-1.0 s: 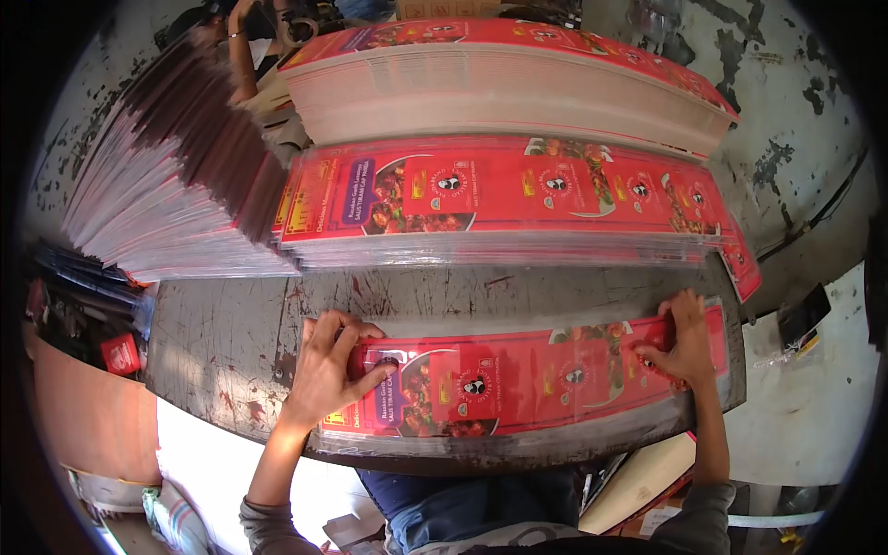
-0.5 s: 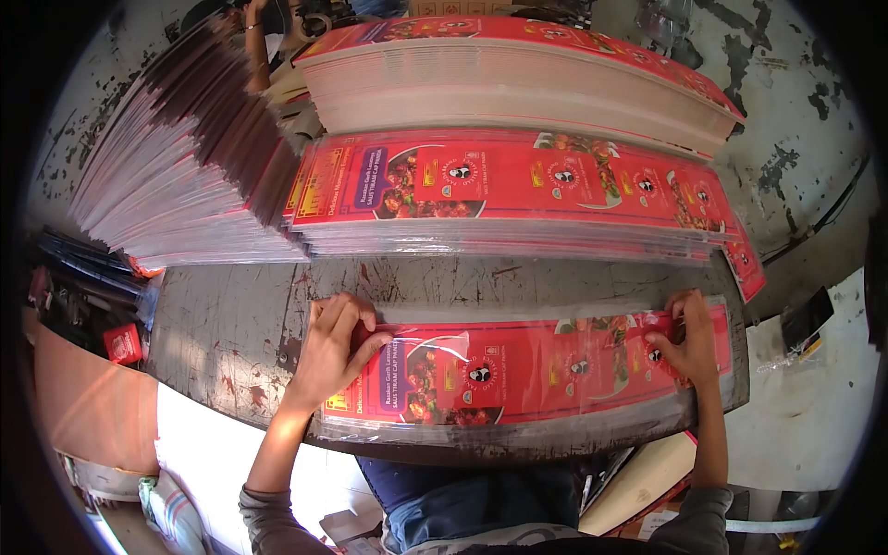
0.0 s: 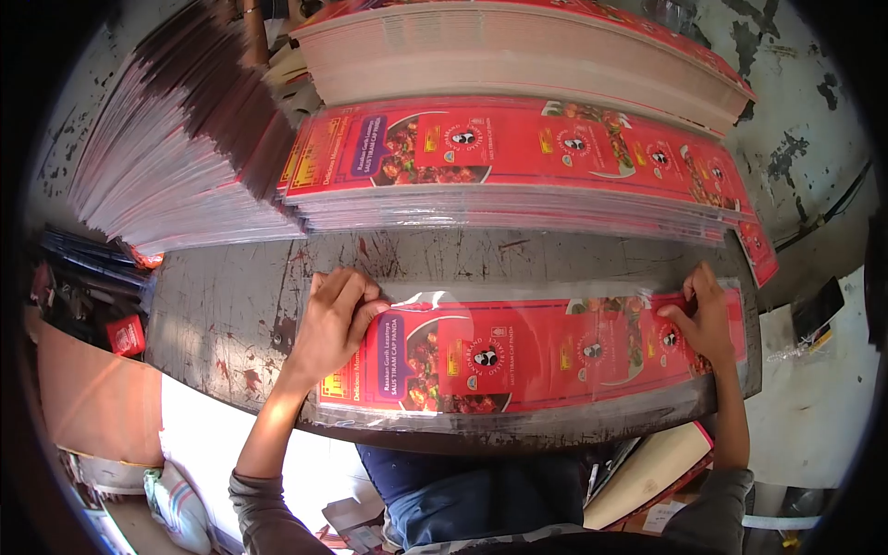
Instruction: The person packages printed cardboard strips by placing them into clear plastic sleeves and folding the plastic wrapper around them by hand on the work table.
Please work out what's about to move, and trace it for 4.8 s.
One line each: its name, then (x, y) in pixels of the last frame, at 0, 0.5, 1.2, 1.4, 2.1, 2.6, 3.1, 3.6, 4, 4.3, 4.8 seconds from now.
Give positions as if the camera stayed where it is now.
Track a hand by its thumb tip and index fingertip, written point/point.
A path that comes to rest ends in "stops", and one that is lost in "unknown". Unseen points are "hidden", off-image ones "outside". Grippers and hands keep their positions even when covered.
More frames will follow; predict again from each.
red printed cardboard strip in clear plastic sleeve: (534, 354) (535, 347) (551, 250) (554, 253) (587, 225) (613, 124) (518, 141) (532, 137) (508, 138) (508, 142) (504, 135)
left hand: (382, 305)/(369, 302) (309, 270)/(338, 283) (330, 273)/(331, 245) (332, 278)/(327, 243) (342, 275)/(348, 273) (347, 291)/(370, 261) (349, 276)/(357, 254) (393, 189)/(376, 146) (385, 192)/(360, 156) (381, 189)/(368, 150) (382, 181)/(372, 143)
right hand: (655, 314)/(690, 295) (665, 315)/(702, 302) (713, 215)/(752, 220) (728, 223)/(767, 233) (780, 270)/(796, 296) (782, 149)/(805, 179) (621, 121)/(643, 107) (513, 201)/(534, 140) (668, 107)/(691, 120) (710, 145)/(736, 176) (710, 118)/(733, 105)

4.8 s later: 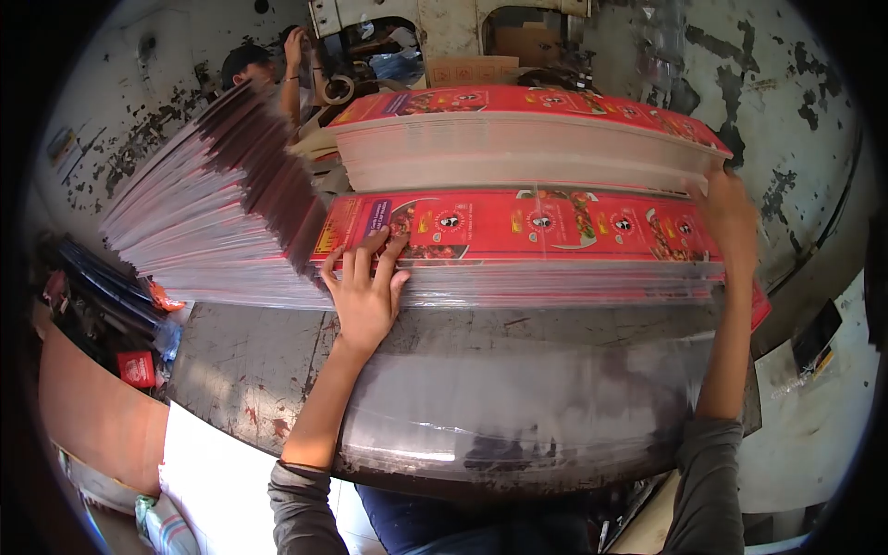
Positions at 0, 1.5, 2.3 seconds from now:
red printed cardboard strip: (527, 99) (576, 329) (442, 297)
left hand: (407, 268)/(399, 236) (415, 285)/(469, 292) (398, 272)/(413, 259)
right hand: (685, 188)/(706, 170) (632, 294)/(614, 293) (537, 394)/(531, 390)

